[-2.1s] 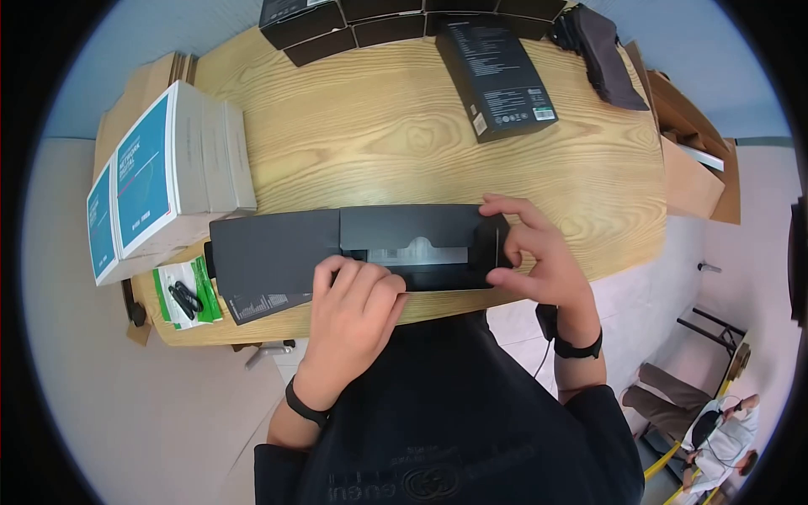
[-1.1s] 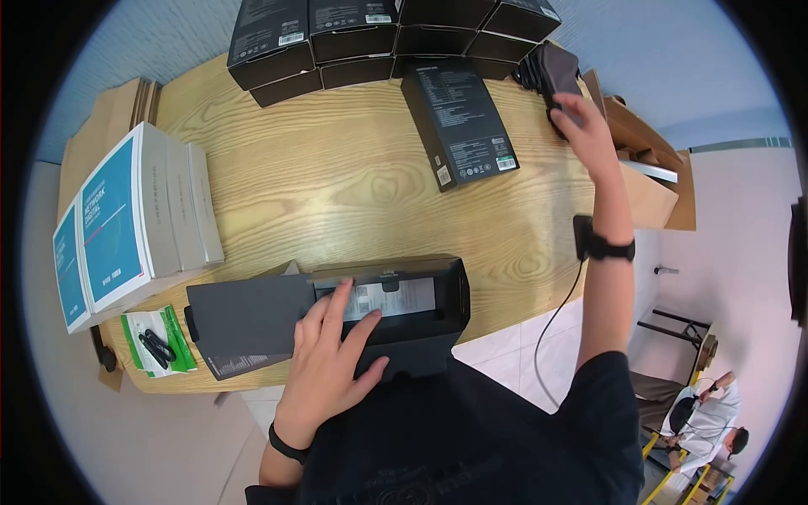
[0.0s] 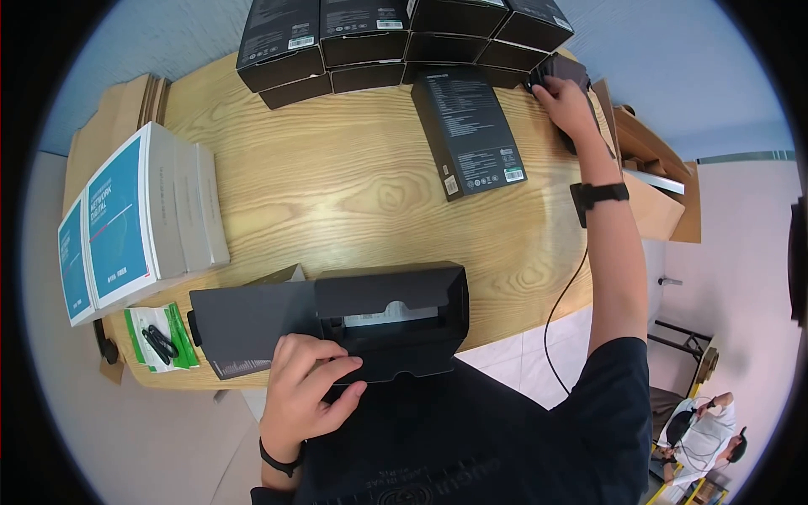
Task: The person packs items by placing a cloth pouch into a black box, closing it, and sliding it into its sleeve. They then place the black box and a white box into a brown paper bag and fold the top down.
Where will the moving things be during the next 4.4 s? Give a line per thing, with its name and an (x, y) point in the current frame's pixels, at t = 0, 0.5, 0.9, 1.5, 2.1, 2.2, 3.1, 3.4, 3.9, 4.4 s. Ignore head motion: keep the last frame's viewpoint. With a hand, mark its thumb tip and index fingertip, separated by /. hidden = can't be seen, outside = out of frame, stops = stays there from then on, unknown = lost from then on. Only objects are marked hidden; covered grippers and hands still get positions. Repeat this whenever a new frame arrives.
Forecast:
black box with hinged lid: (389, 316) (391, 315) (392, 312) (382, 193) (436, 234) (437, 228) (422, 200) stops
dark cloth drawstring pouch: (576, 81) (573, 91) (573, 91) (581, 99) (633, 163) (638, 188) (397, 373) (332, 323) (357, 335) (368, 326)
coiled black cable: (535, 81) (536, 78) (590, 125) (570, 150) (638, 215) (643, 254) (534, 328) (466, 362) (436, 412) (478, 423)
left hand: (358, 387)/(352, 367) (342, 396)/(336, 382) (352, 361)/(371, 316) (356, 250)/(370, 217) (404, 283)/(426, 264) (400, 274)/(422, 253) (387, 398)/(383, 369) (355, 381)/(341, 377) (401, 390)/(392, 381) (381, 367)/(379, 357)
right hand: (535, 90)/(545, 77) (534, 86)/(546, 71) (601, 114)/(591, 114) (559, 108)/(570, 112) (663, 170)/(664, 163) (671, 209)/(673, 202) (445, 357)/(437, 354) (445, 342)/(441, 305) (405, 372)/(401, 317) (487, 366)/(508, 306)

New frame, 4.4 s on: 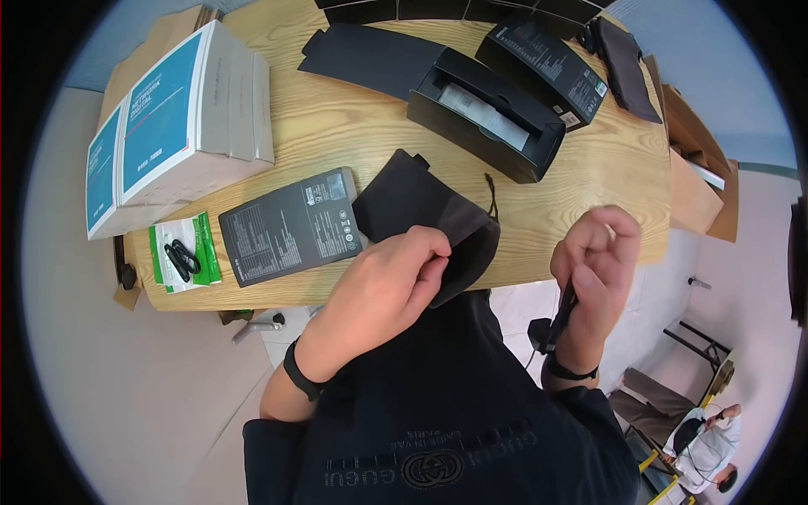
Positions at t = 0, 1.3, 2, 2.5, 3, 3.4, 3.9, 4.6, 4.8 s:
dark cloth drawstring pouch: (427, 217) (489, 283) (454, 284) (474, 278) (483, 256) (482, 256) (485, 263) (474, 259) (477, 255)
left hand: (434, 269)/(436, 252) (424, 363)/(430, 219) (406, 284)/(446, 249) (437, 258)/(464, 230) (439, 249)/(449, 203) (445, 232)/(452, 209) (454, 270)/(456, 262) (452, 256)/(449, 248) (454, 260)/(454, 244)
right hand: (557, 266)/(581, 202) (511, 267)/(526, 244) (504, 302)/(488, 293) (477, 256)/(480, 222) (481, 252)/(479, 242) (502, 227)/(494, 227) (504, 237)/(505, 235) (482, 295)/(487, 254) (481, 266)/(494, 246)

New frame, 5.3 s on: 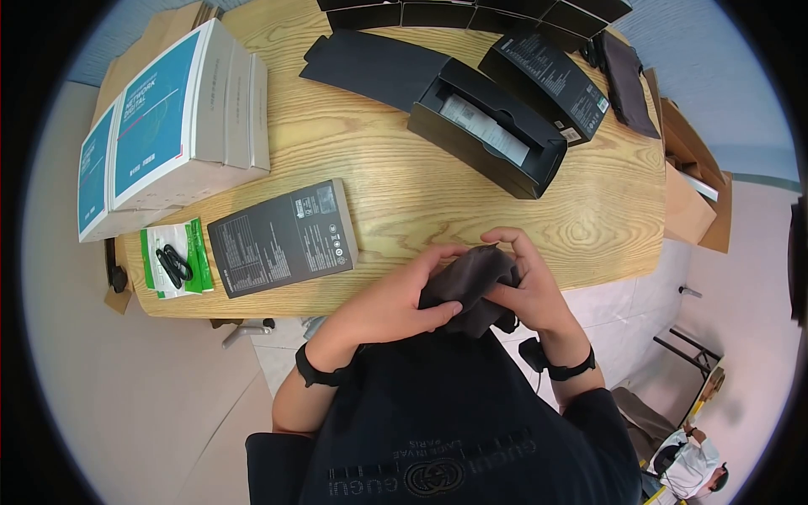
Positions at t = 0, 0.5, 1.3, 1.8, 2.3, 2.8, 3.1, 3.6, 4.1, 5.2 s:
dark cloth drawstring pouch: (470, 288) (467, 302) (482, 270) (480, 261) (416, 239) (413, 236) (413, 239) (418, 237) (422, 237) (427, 229)
left hand: (459, 311)/(461, 262) (452, 321)/(469, 282) (431, 321)/(421, 263) (409, 308)/(447, 286) (413, 315)/(420, 287) (410, 312)/(422, 282) (410, 322)/(419, 290) (413, 322)/(417, 294) (413, 306)/(416, 287) (411, 295)/(433, 262)
right hand: (476, 290)/(481, 244) (476, 308)/(473, 285) (524, 248)/(524, 219) (525, 267)/(528, 254) (456, 311)/(447, 291) (461, 303)/(448, 282) (450, 317)/(438, 287) (449, 309)/(440, 294) (444, 305)/(444, 279) (454, 294)/(446, 270)

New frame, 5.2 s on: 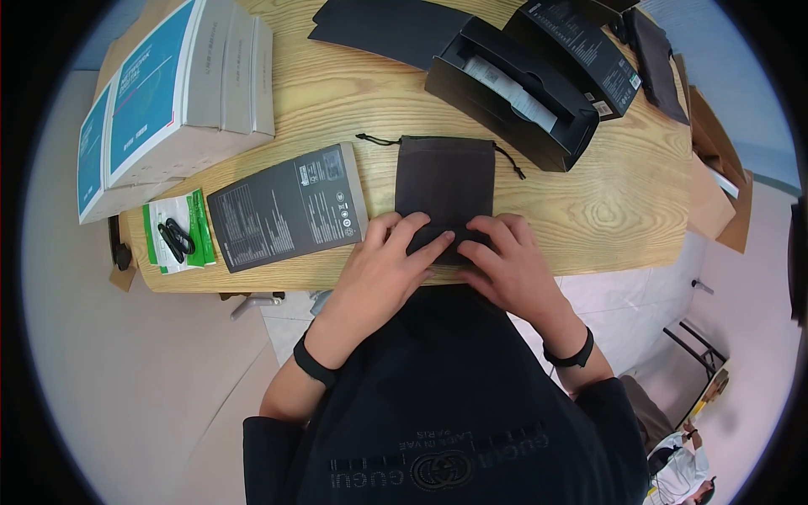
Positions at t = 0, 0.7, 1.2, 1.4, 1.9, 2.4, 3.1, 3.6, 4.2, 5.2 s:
black box with hinged lid: (511, 95) (511, 95) (511, 95) (511, 95) (511, 95) (511, 95) (511, 95) (511, 95) (511, 95) (482, 128)
dark cloth drawstring pouch: (444, 199) (450, 225) (446, 231) (443, 234) (449, 241) (457, 231) (465, 232) (452, 290) (555, 255) (512, 159)
left hand: (425, 271)/(451, 236) (426, 244)/(433, 218) (416, 261)/(430, 230) (411, 271)/(430, 231) (429, 285)/(442, 246) (431, 229)/(435, 207) (456, 277)/(454, 209) (413, 301)/(442, 276) (494, 243)/(507, 193) (468, 221)/(484, 202)
right hand: (472, 271)/(464, 245) (484, 248)/(487, 230) (478, 278)/(470, 241) (480, 279)/(466, 246) (484, 266)/(477, 244) (484, 231)/(482, 215) (477, 268)/(472, 220) (470, 301)/(461, 275) (552, 265)/(562, 238) (530, 169)/(536, 132)

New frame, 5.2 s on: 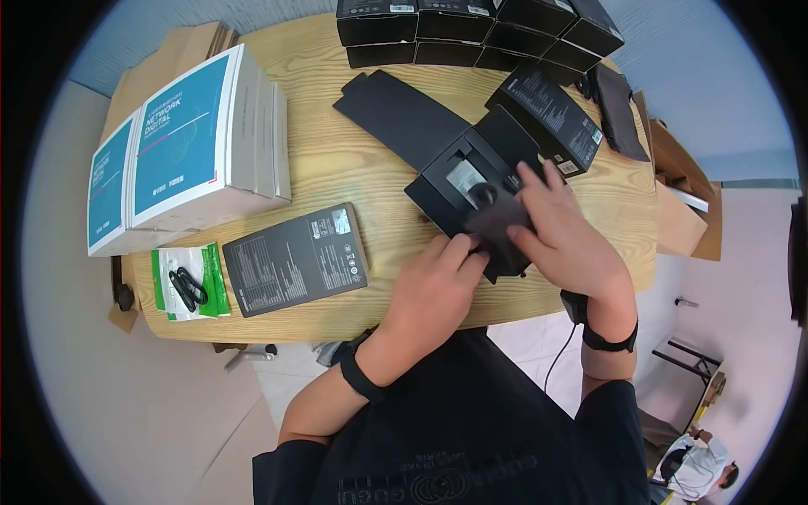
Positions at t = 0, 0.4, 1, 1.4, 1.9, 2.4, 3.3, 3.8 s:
black box with hinged lid: (470, 196) (477, 205) (480, 202) (475, 200) (476, 201) (477, 201) (490, 214) (481, 215)
dark cloth drawstring pouch: (499, 225) (475, 211) (470, 203) (467, 209) (463, 193) (465, 196) (509, 213) (502, 216)
left hand: (464, 276)/(477, 259) (463, 282)/(473, 265) (466, 287)/(476, 265) (466, 285)/(478, 264) (468, 282)/(480, 265) (469, 280)/(480, 264) (482, 233)/(477, 191) (469, 235)/(475, 208)
right hand: (512, 230)/(515, 199) (500, 225)/(504, 203) (508, 208)/(504, 185) (493, 218)/(493, 199) (495, 221)/(477, 196) (495, 216)/(493, 177) (529, 256)/(568, 194) (524, 252)/(536, 208)

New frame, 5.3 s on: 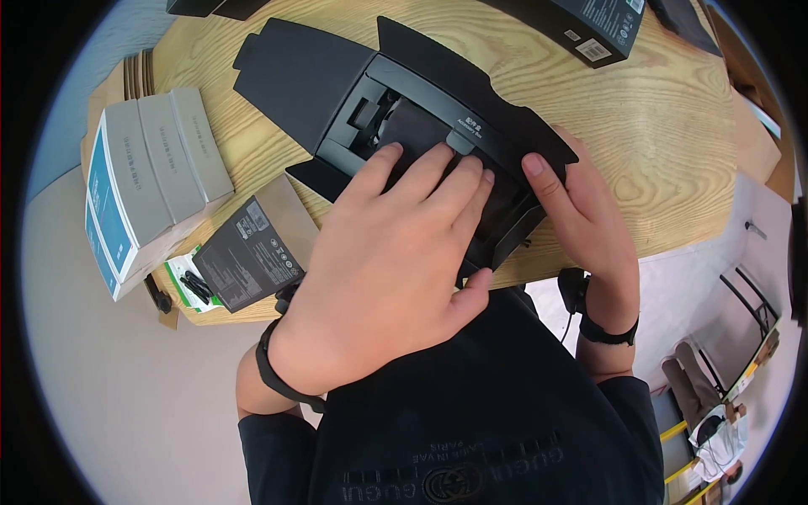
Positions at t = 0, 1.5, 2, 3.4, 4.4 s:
black box with hinged lid: (436, 158) (432, 150) (426, 157) (410, 180) (419, 176)
dark cloth drawstring pouch: (419, 136) (419, 144) (409, 133) (409, 173) hidden
left hand: (474, 270)/(483, 186) (456, 230)/(470, 210) (458, 243)/(454, 170) (423, 315)/(419, 247) (334, 268)/(305, 250)
right hand: (527, 161)/(515, 137) (522, 167)/(515, 151) (522, 168)/(519, 152) (513, 253)/(494, 143) (486, 221)/(464, 173)

